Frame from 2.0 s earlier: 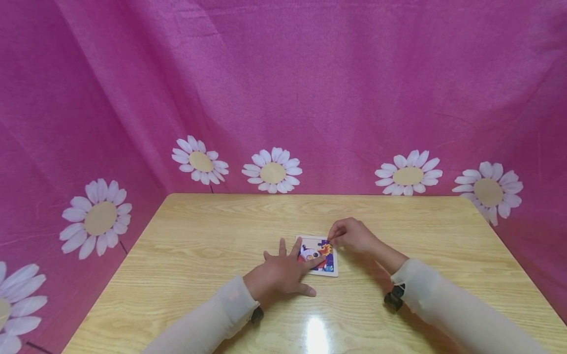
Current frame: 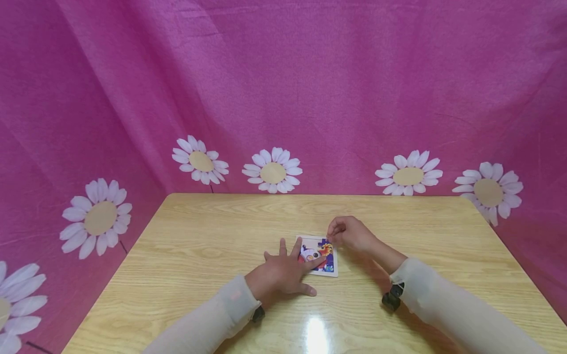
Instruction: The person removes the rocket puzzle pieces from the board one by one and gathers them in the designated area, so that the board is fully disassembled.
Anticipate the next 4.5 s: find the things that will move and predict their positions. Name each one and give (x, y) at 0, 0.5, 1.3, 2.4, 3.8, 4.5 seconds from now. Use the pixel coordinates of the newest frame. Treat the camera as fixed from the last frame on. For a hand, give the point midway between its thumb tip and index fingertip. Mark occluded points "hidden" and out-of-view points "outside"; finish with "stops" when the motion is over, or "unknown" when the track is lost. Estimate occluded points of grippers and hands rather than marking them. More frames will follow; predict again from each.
purple and orange corner puzzle piece: (326, 245) (326, 245) (327, 241) (346, 238) (370, 237) (385, 239)
right hand: (331, 235) (331, 238) (334, 234) (347, 229) (371, 228) (386, 230)

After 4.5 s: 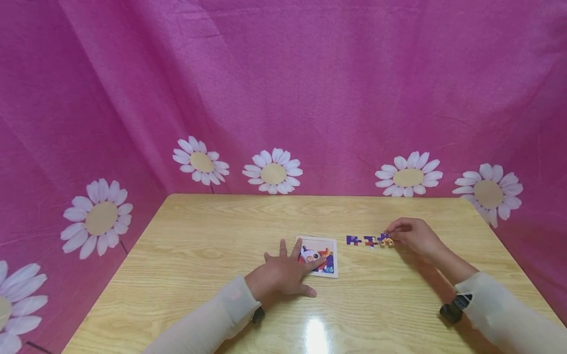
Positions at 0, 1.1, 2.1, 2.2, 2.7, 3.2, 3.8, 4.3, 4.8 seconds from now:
right hand: (386, 231) (393, 233) (393, 235) (393, 235) (393, 234) (388, 232) (379, 233) (370, 233) (360, 234)

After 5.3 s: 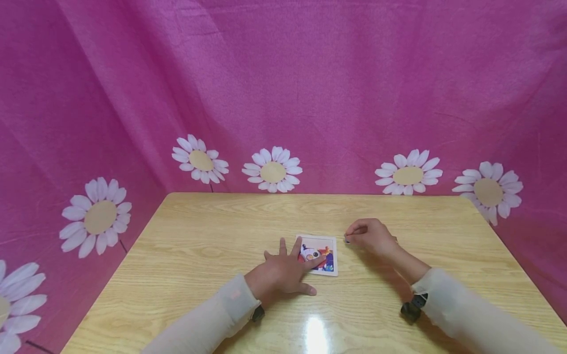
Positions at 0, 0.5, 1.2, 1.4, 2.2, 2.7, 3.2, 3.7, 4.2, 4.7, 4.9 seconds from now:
right hand: (346, 235) (332, 237) (324, 241) (323, 242) (320, 241) (311, 241) (311, 239) (310, 238) (308, 237) (310, 237) (312, 235)

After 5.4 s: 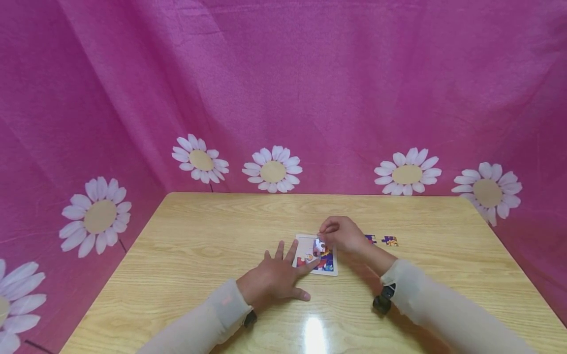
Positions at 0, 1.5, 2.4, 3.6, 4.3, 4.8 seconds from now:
purple, white and red edge puzzle piece: (319, 247) (354, 257) (353, 259) stops
right hand: (322, 233) (354, 244) (356, 245) (333, 243) (326, 246) (324, 245)

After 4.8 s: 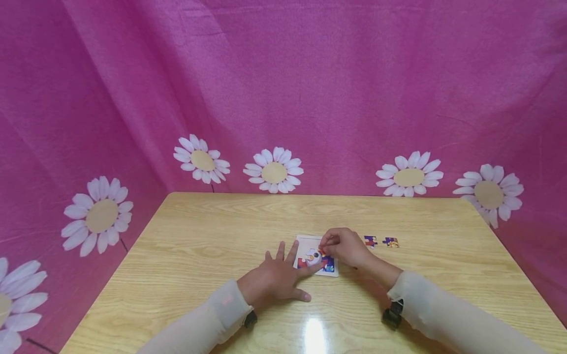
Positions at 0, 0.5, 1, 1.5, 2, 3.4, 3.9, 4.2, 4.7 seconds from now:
white puzzle piece with rocket window: (315, 255) (315, 254) (315, 253) (314, 254) (315, 255) (319, 253) (325, 251) (331, 251) (342, 250)
right hand: (325, 245) (325, 244) (324, 243) (325, 243) (325, 243) (327, 242) (334, 241) (338, 241) (349, 242)

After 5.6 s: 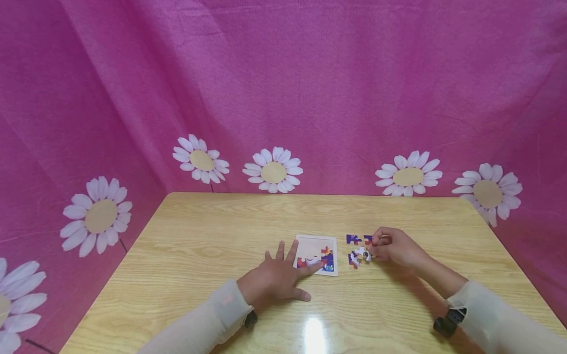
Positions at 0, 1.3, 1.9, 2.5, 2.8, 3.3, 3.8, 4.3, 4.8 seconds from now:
white puzzle piece with rocket window: (364, 254) (375, 260) (375, 261) (375, 262) (375, 262) hidden hidden hidden hidden
right hand: (370, 245) (382, 251) (382, 250) (372, 248) (365, 248) (351, 246) (338, 245) (331, 243) (331, 243)

